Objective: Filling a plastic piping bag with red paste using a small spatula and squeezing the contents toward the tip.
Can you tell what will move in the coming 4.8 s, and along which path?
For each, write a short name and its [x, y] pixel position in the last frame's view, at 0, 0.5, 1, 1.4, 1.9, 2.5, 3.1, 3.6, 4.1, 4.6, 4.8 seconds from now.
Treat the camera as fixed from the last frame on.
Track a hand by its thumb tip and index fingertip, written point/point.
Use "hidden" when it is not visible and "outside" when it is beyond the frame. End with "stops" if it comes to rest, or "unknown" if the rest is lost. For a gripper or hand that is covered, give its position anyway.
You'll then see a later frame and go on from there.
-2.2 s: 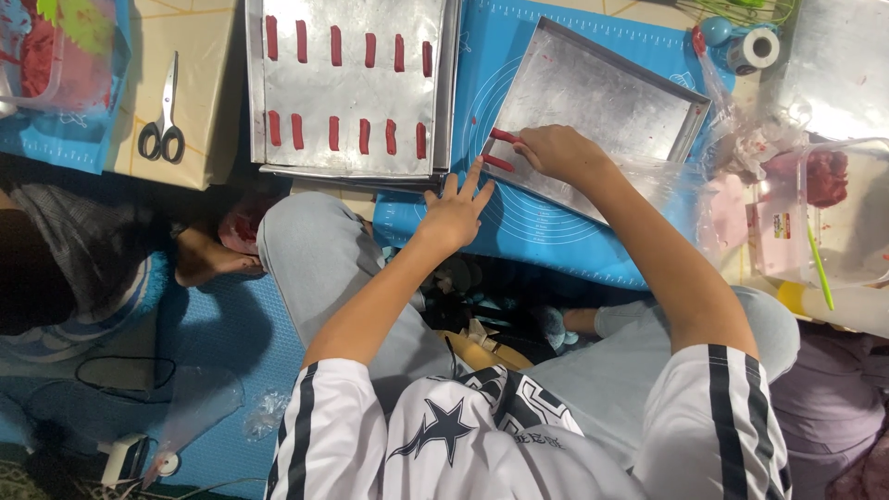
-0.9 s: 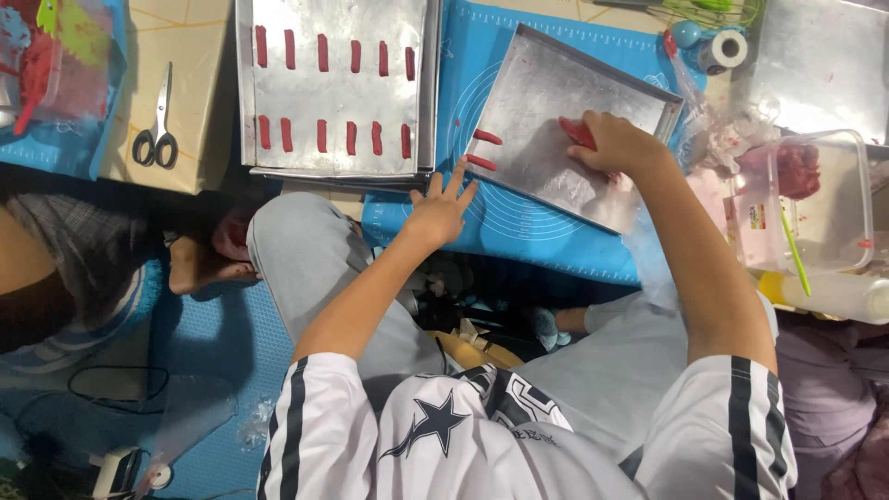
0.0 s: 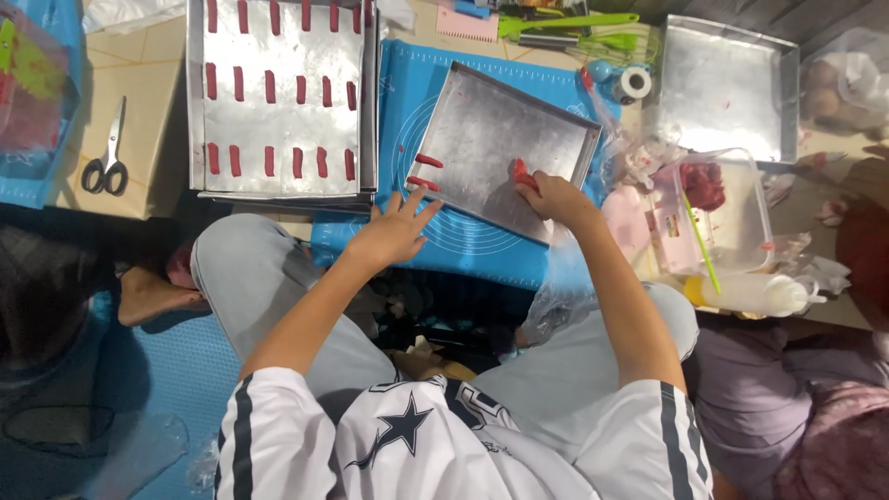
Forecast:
clear piping bag with red paste: [558, 243] [562, 241] [561, 238] [554, 229] [544, 218] [545, 218] [544, 215] [548, 217] [528, 221] [537, 227] [538, 229]
left hand: [418, 240]/[437, 203] outside [542, 247]/[576, 236] [458, 139]/[462, 125] [416, 156]/[424, 145] [415, 160]/[424, 148] [413, 145]/[419, 133] [411, 132]/[418, 112] [418, 142]/[435, 122] [426, 137]/[444, 112] [426, 141]/[445, 109]
right hand: [517, 188]/[538, 192] [520, 185]/[539, 188] [516, 192]/[536, 191] [539, 173]/[538, 179] [535, 161]/[540, 167] [545, 160]/[529, 161] [546, 153]/[531, 159] [550, 152]/[534, 158] [472, 134]/[497, 145] [460, 132]/[480, 134] [465, 132]/[477, 134]

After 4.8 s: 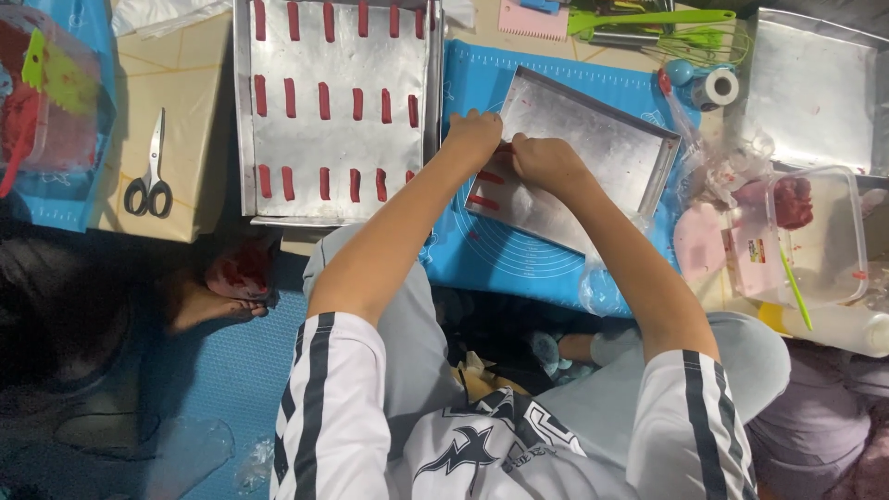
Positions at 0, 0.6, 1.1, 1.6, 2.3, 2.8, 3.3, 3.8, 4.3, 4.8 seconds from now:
clear piping bag with red paste: [590, 257] [596, 261] [603, 262] [612, 261] [650, 222] [617, 242] [640, 200] [633, 190] stops
right hand: [514, 150]/[526, 151] [519, 152]/[523, 151] [518, 155]/[523, 153] [516, 155]/[529, 160] [517, 158]/[536, 166] [552, 130]/[572, 139] [512, 125]/[535, 128] [508, 127]/[521, 127] stops

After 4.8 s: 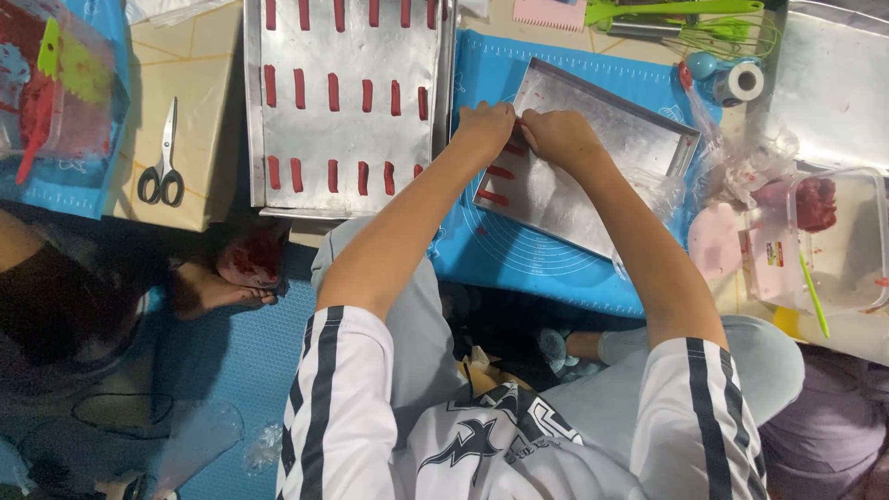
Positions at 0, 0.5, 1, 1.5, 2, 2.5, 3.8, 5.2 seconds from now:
clear piping bag with red paste: [650, 189] [653, 190] [660, 192] [666, 195] [677, 204] [630, 231] [597, 216] [608, 229]
pink plastic dough scraper: [715, 243] [715, 243] [715, 243] [715, 243] [715, 243] [715, 243] [718, 222] [613, 180]
left hand: [477, 151]/[503, 107] [473, 153]/[504, 108] [476, 149]/[502, 109] [478, 143]/[501, 112] [466, 148]/[501, 107] [467, 153]/[488, 104] [537, 259]/[589, 253] [583, 251]/[585, 242]
right hand: [525, 124]/[533, 123] [523, 125]/[538, 130] [525, 126]/[542, 136] [526, 129]/[546, 139] [557, 136]/[567, 141] [601, 193]/[622, 179] [706, 204]/[713, 193] [606, 179]/[604, 169]

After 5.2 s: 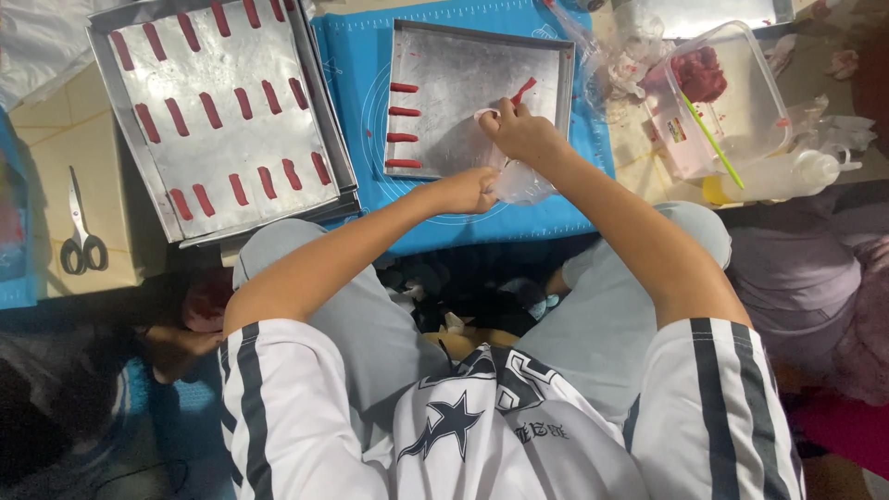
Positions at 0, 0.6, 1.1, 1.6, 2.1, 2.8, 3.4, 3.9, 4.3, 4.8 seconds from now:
clear piping bag with red paste: [514, 169] [505, 151] [497, 151] [503, 164] [520, 138] [569, 124] [520, 166] [566, 109] [570, 101] [564, 92]
pink plastic dough scraper: [489, 119] [495, 103] [608, 133] [614, 147] stops
left hand: [497, 197]/[500, 189] [489, 202]/[506, 178] [464, 205]/[499, 180] [432, 209]/[479, 178] [456, 273]/[468, 263] [414, 282]/[453, 253] stops
right hand: [499, 123]/[492, 114] [514, 108]/[501, 92] [620, 150]/[618, 95] [503, 107]/[530, 99] [500, 63]/[505, 66] [397, 101]/[439, 100] [389, 101]/[429, 101] [396, 98]/[433, 100] [404, 97]/[438, 103] [412, 100]/[445, 105]

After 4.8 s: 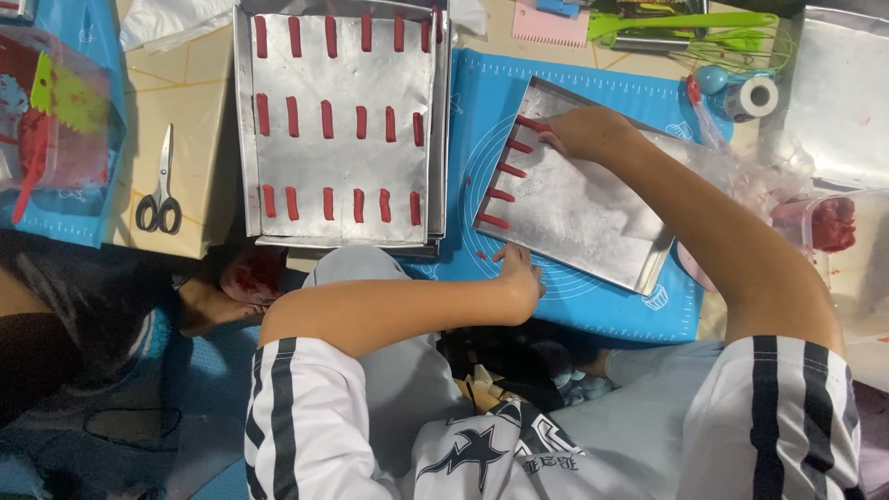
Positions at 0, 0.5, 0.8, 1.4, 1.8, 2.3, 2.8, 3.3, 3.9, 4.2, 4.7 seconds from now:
clear piping bag with red paste: [694, 164] [709, 161] [644, 229] [626, 229] [622, 214] [687, 161] [682, 147] [682, 145] [691, 148] stops
left hand: [488, 302]/[529, 286] [487, 301]/[528, 284] [494, 303]/[525, 285] [496, 303]/[527, 289] [500, 305]/[528, 290] [501, 304]/[525, 287] stops
right hand: [536, 130]/[563, 142] [548, 141]/[576, 147] [570, 110]/[589, 112] [559, 127]/[565, 123] [551, 105]/[568, 99] [545, 98]/[574, 103] [539, 102]/[573, 105] [547, 106]/[573, 105] [555, 106]/[583, 111] [559, 107]/[584, 106] [571, 105]/[572, 107]

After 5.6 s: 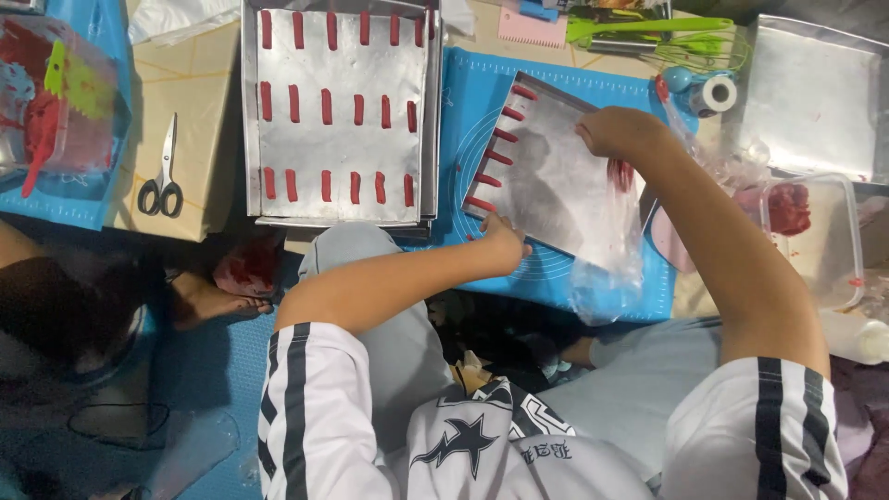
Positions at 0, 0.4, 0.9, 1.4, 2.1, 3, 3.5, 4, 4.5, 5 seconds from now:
clear piping bag with red paste: [618, 208] [612, 230] [602, 233] [606, 228] [580, 232] [586, 233] [580, 206] [592, 197] [596, 205] [591, 199]
small metal baking tray: [567, 169] [569, 162] [619, 176] stops
pink plastic dough scraper: [667, 239] [667, 239] [691, 233] [694, 258] [631, 225] [595, 206] [581, 207] [585, 196] [587, 205] [599, 193]
left hand: [480, 258]/[519, 248] [472, 212]/[501, 201] [577, 239]/[580, 222] [563, 284]/[582, 251] [541, 254]/[554, 246] [576, 237]/[557, 243] [568, 258]/[566, 247] [573, 237]/[576, 248] [578, 248]/[578, 258] [579, 244]/[576, 234]
right hand: [580, 128]/[589, 136] [630, 147]/[631, 148] [676, 251]/[699, 214] [687, 246]/[700, 238] [626, 217]/[637, 206] [590, 215]/[601, 187] [589, 221]/[581, 202] [584, 204]/[585, 192] [595, 210]/[590, 190] [600, 196]/[593, 185]

